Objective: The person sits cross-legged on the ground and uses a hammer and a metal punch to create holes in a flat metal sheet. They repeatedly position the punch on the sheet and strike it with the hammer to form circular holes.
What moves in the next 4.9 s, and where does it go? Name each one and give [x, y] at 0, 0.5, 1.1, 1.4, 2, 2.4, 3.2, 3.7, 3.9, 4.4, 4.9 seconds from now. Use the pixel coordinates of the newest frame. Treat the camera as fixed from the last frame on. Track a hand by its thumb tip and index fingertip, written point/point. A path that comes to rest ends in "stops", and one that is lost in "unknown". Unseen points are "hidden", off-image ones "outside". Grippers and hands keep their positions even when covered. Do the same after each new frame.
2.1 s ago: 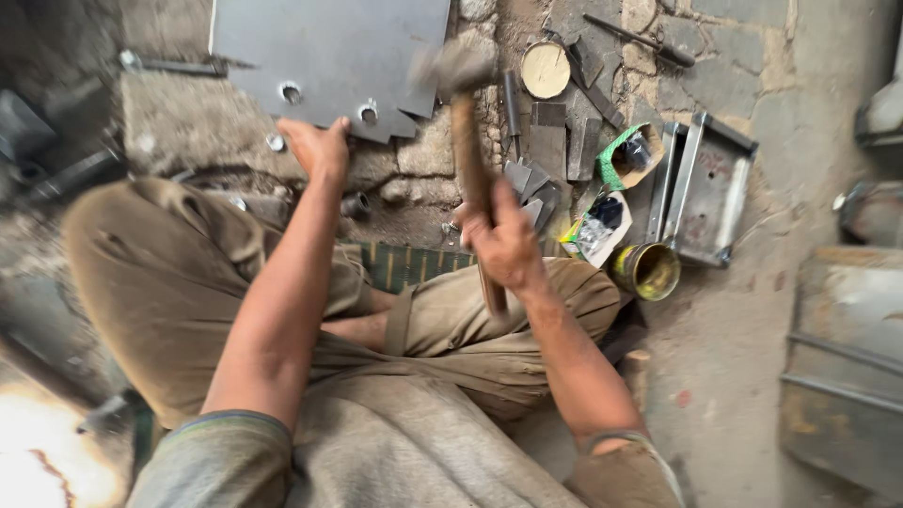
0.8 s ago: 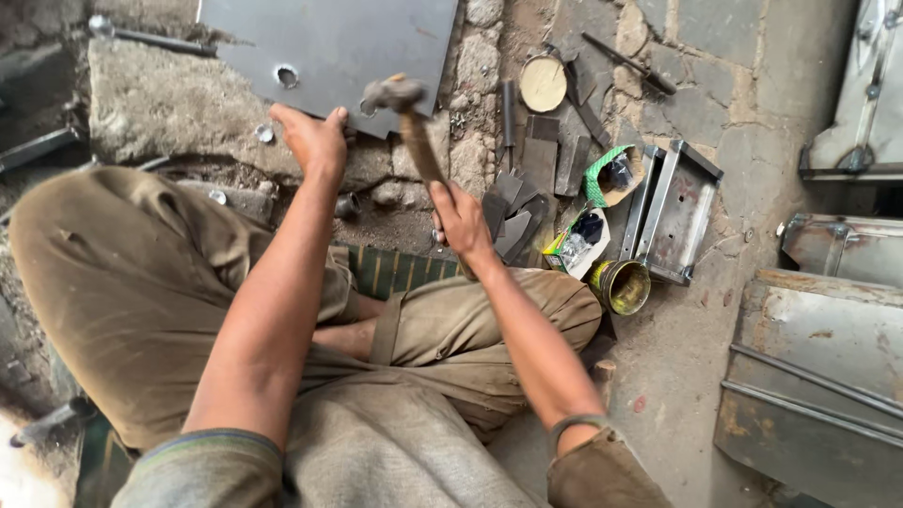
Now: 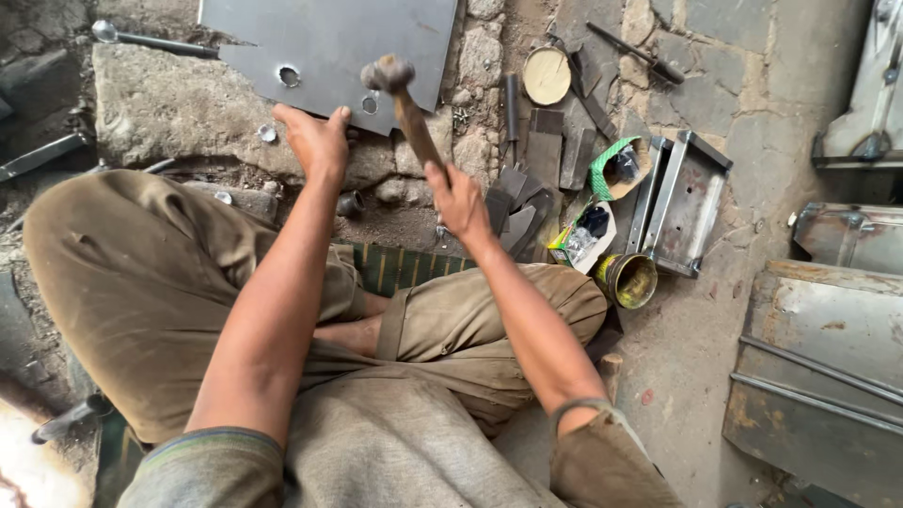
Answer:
wooden-handled ball-peen hammer: [422, 144] [435, 138] [402, 128] [401, 131] [401, 142] [389, 122] [370, 131] [377, 121] [373, 129] [438, 189] [505, 237]
notched flat metal sheet: [339, 49] [347, 35] [365, 32] [368, 30] [364, 34] [363, 23] [364, 22] [362, 19] [361, 28] outside [329, 7]
left hand: [344, 107]/[299, 105] [362, 115]/[321, 119] [346, 110]/[345, 119] [349, 106]/[348, 114] [346, 107]/[344, 115] [347, 105]/[340, 119] [343, 109]/[336, 119] [343, 105]/[342, 117] [340, 104]/[332, 112] [334, 100]/[326, 106] outside
right hand: [430, 169]/[432, 182] [445, 160]/[440, 179] [408, 151]/[410, 160] [407, 155]/[403, 151] [407, 157]/[405, 164] [405, 148]/[410, 155] [386, 154]/[401, 159] [385, 142]/[395, 163] [391, 148]/[397, 158] [448, 176]/[427, 211] [521, 245]/[483, 263]

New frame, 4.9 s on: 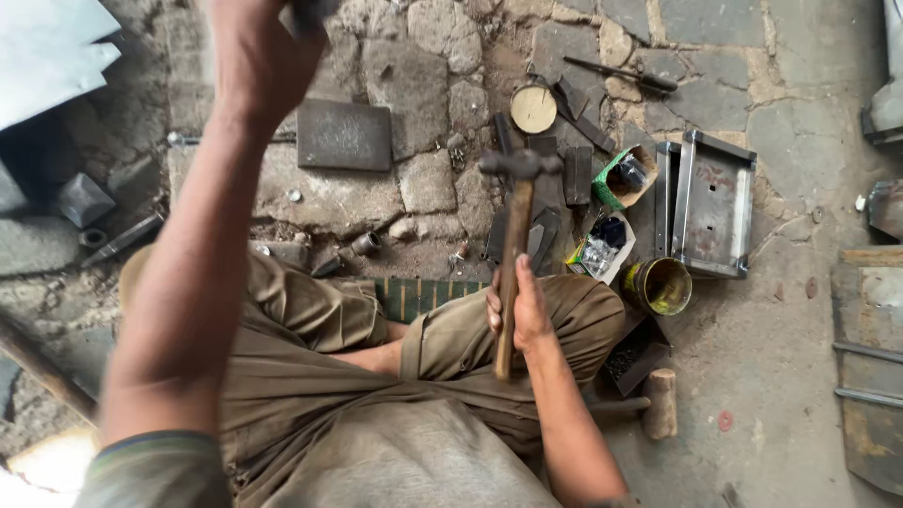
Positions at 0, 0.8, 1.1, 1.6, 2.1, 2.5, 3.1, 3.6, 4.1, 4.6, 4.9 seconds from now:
wooden-handled ball-peen hammer: [514, 254] [407, 177] [410, 191] [415, 179] [401, 171] [414, 170] [391, 183] [448, 239] stops
notched flat metal sheet: [338, 91] [312, 105] [313, 105] [310, 104] [361, 91] [362, 97] [363, 100] [355, 101] [355, 101] [355, 101] [356, 112]
long pointed metal punch: [277, 138] [277, 138] [277, 138] [277, 138] [277, 138] [277, 138] [277, 138] [277, 138] [235, 140] [193, 105] [253, 110]
short hollow metal cylinder die: [367, 243] [367, 243] [367, 243] [367, 243] [367, 243] [367, 243] [367, 243] [363, 244] [368, 252] [334, 198] [327, 199]
left hand: outside [347, 162]/[344, 141] [351, 167]/[346, 141] [252, 114]/[201, 104] [325, 125]/[283, 126] [327, 122]/[279, 117] [326, 123]/[285, 113] [325, 240]/[311, 221] [241, 141]/[241, 144] [225, 131]/[213, 124] [289, 135]/[282, 136]
right hand: [528, 258]/[496, 282] [419, 195]/[429, 216] [422, 203]/[432, 225] [427, 196]/[439, 219] [415, 193]/[422, 217] [424, 187]/[428, 211] [400, 193]/[408, 221] [381, 261]/[373, 239] [373, 266]/[378, 230] [330, 213]/[335, 184] [333, 204]/[351, 182]

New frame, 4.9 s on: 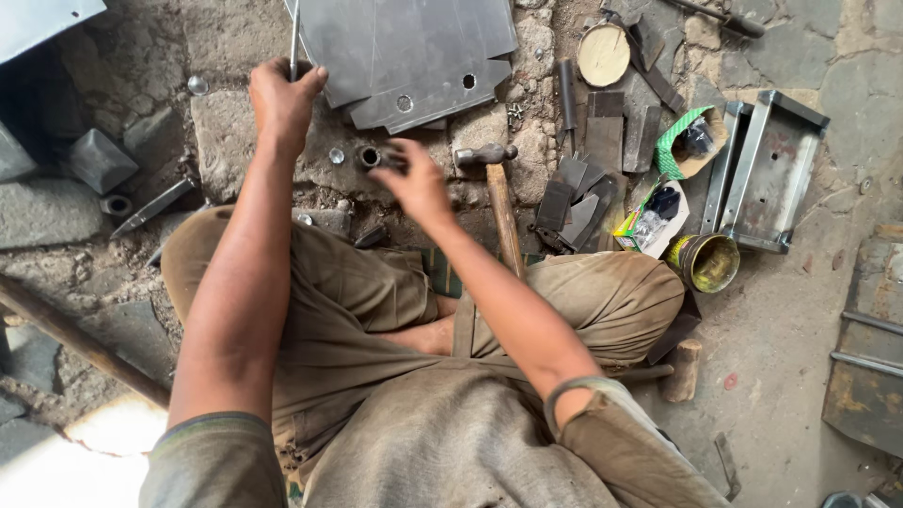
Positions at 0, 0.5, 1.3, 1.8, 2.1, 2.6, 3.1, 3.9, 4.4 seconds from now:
wooden-handled ball-peen hammer: [502, 209] [502, 209] [500, 233] [534, 286] [523, 292] [504, 268] outside [506, 201] [482, 210]
notched flat metal sheet: [405, 49] [388, 67] [393, 78] [393, 78] [393, 78] [393, 78] [393, 78] [393, 78] [393, 36]
long pointed metal punch: [295, 49] [298, 99] [316, 126] [317, 114] [352, 112] [358, 117] [385, 128] [380, 137] [304, 94]
left hand: [322, 73]/[313, 72] [325, 108]/[318, 112] [315, 104]/[272, 54] [338, 111]/[335, 94] [352, 106]/[338, 94] [361, 111]/[347, 101] [382, 129]/[377, 123] [385, 131]/[384, 121] [333, 109]/[325, 114]
right hand: [374, 160]/[393, 134] [419, 130]/[421, 139] [491, 235]/[482, 232] [513, 312]/[514, 295] [505, 316]/[506, 298] [489, 299]/[493, 280] [767, 356]/[762, 332] [512, 244]/[510, 241] [488, 235]/[482, 239]

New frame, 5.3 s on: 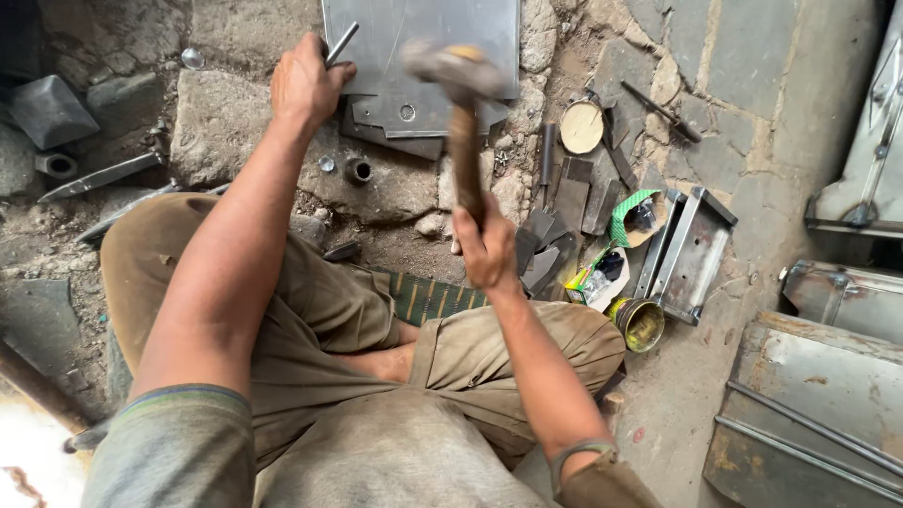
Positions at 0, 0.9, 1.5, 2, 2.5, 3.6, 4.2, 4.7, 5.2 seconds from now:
wooden-handled ball-peen hammer: [466, 155] [434, 191] [436, 296] [436, 296] [435, 287] [521, 258] [726, 234] [446, 184] [426, 143]
notched flat metal sheet: [419, 49] [410, 53] [345, 32] [386, 84] [387, 79] [387, 79] [422, 31] [428, 48] [428, 37]
long pointed metal punch: [333, 56] [296, 49] [286, 96] [281, 103] [314, 106] [384, 143] [310, 57] [321, 64] [322, 64]
left hand: [353, 66]/[323, 58] [299, 32]/[271, 8] [312, 106]/[299, 94] [312, 126]/[303, 112] [324, 108]/[309, 96] [384, 143]/[380, 133] [342, 76]/[317, 60] [345, 81]/[324, 71] [346, 77]/[323, 62]
right hand: [458, 211]/[454, 208] [440, 220]/[433, 229] [427, 127]/[422, 138] [407, 152]/[405, 162] [421, 270]/[433, 260] [513, 306]/[504, 294] [577, 289]/[558, 257] [447, 223]/[447, 218] [431, 187]/[436, 200]

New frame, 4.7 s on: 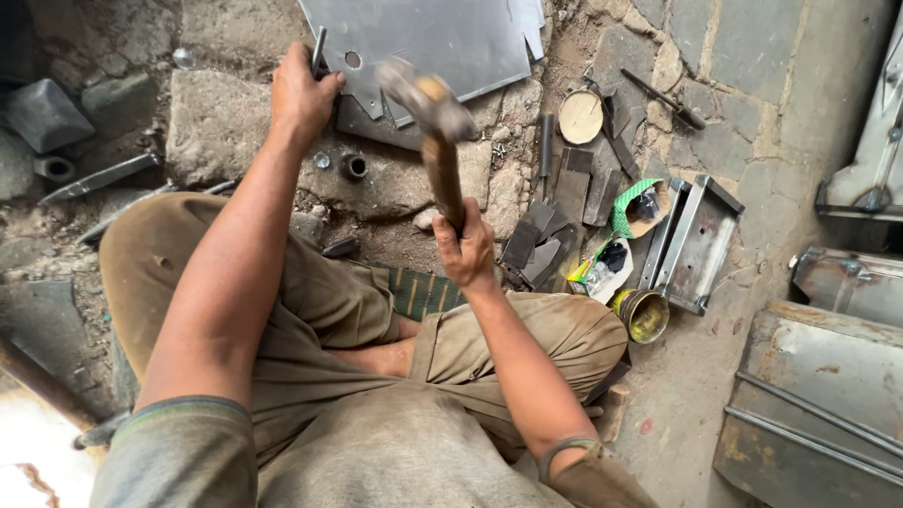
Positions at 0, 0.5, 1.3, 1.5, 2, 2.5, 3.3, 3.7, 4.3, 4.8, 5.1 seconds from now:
wooden-handled ball-peen hammer: [443, 176] [422, 136] [440, 299] [440, 299] [440, 299] [440, 299] outside [507, 243] [622, 184] [437, 183] [442, 292]
notched flat metal sheet: [423, 40] [422, 28] [321, 21] [352, 29] [375, 65] [380, 70] [380, 70] [380, 70] [403, 16] [404, 38] [336, 18]
long pointed metal punch: [316, 59] [317, 59] [257, 73] [257, 86] [266, 87] [316, 110] [376, 138] [371, 138] [299, 42] [303, 55] [283, 76]
left hand: [340, 76]/[320, 66] [341, 71]/[317, 57] [294, 81]/[268, 77] [296, 80]/[279, 62] [304, 93]/[290, 84] [323, 101]/[309, 92] [381, 151]/[369, 141] [376, 148]/[379, 139] [327, 61]/[307, 52] [326, 60]/[309, 51] [247, 55]/[213, 46]
right hand: [445, 215]/[446, 211] [429, 180]/[435, 194] [438, 197]/[432, 206] [429, 121]/[417, 128] [405, 147]/[406, 150] [416, 173]/[421, 166] [764, 442]/[796, 395] [499, 296]/[495, 290] [563, 254]/[534, 231] [443, 228]/[446, 231] [445, 281]/[430, 307]

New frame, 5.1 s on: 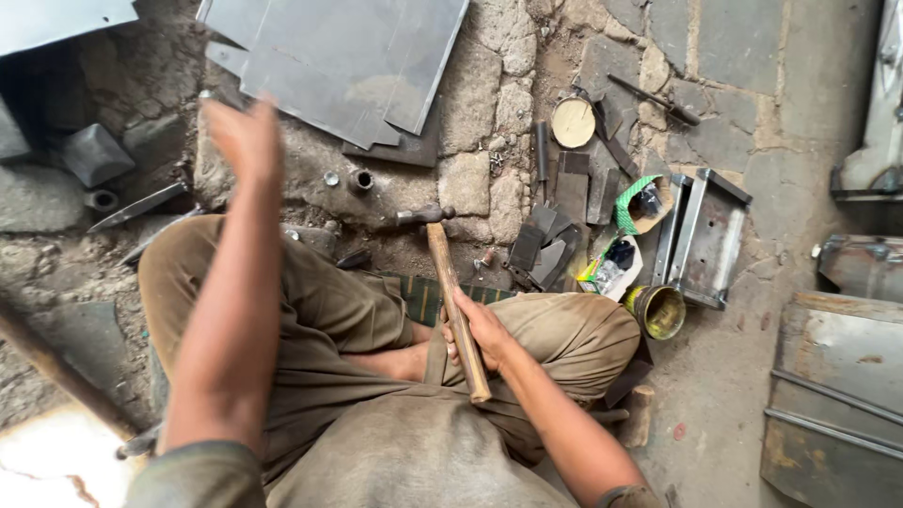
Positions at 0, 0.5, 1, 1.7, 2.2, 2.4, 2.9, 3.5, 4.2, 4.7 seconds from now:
wooden-handled ball-peen hammer: [453, 296] [447, 303] [447, 303] [447, 303] [449, 292] [491, 267] [482, 243] [467, 230] [478, 199] [439, 178]
notched flat metal sheet: [339, 54] [343, 68] [361, 94] [368, 96] [368, 96] [368, 96] [368, 96] [368, 96] [383, 70] [401, 75]
long pointed metal punch: [294, 109] [262, 144] [268, 152] [292, 126] [340, 139] [387, 149] [374, 154] [382, 161] [304, 99] [318, 103]
left hand: [262, 94]/[232, 89] [296, 124]/[277, 113] [303, 139]/[282, 133] [276, 107]/[268, 97] [347, 121]/[337, 115] [394, 150]/[387, 142] [382, 162]/[380, 153] [386, 163]/[380, 155] [334, 106]/[310, 101] [342, 96]/[312, 90]
right hand: [456, 288]/[444, 315] [415, 132]/[406, 139] [403, 163]/[405, 165] [437, 219]/[449, 210] [436, 281]/[434, 288] [481, 292]/[487, 291] [475, 279]/[487, 275] [478, 263]/[481, 267] [481, 233]/[475, 237] [441, 209]/[446, 216]

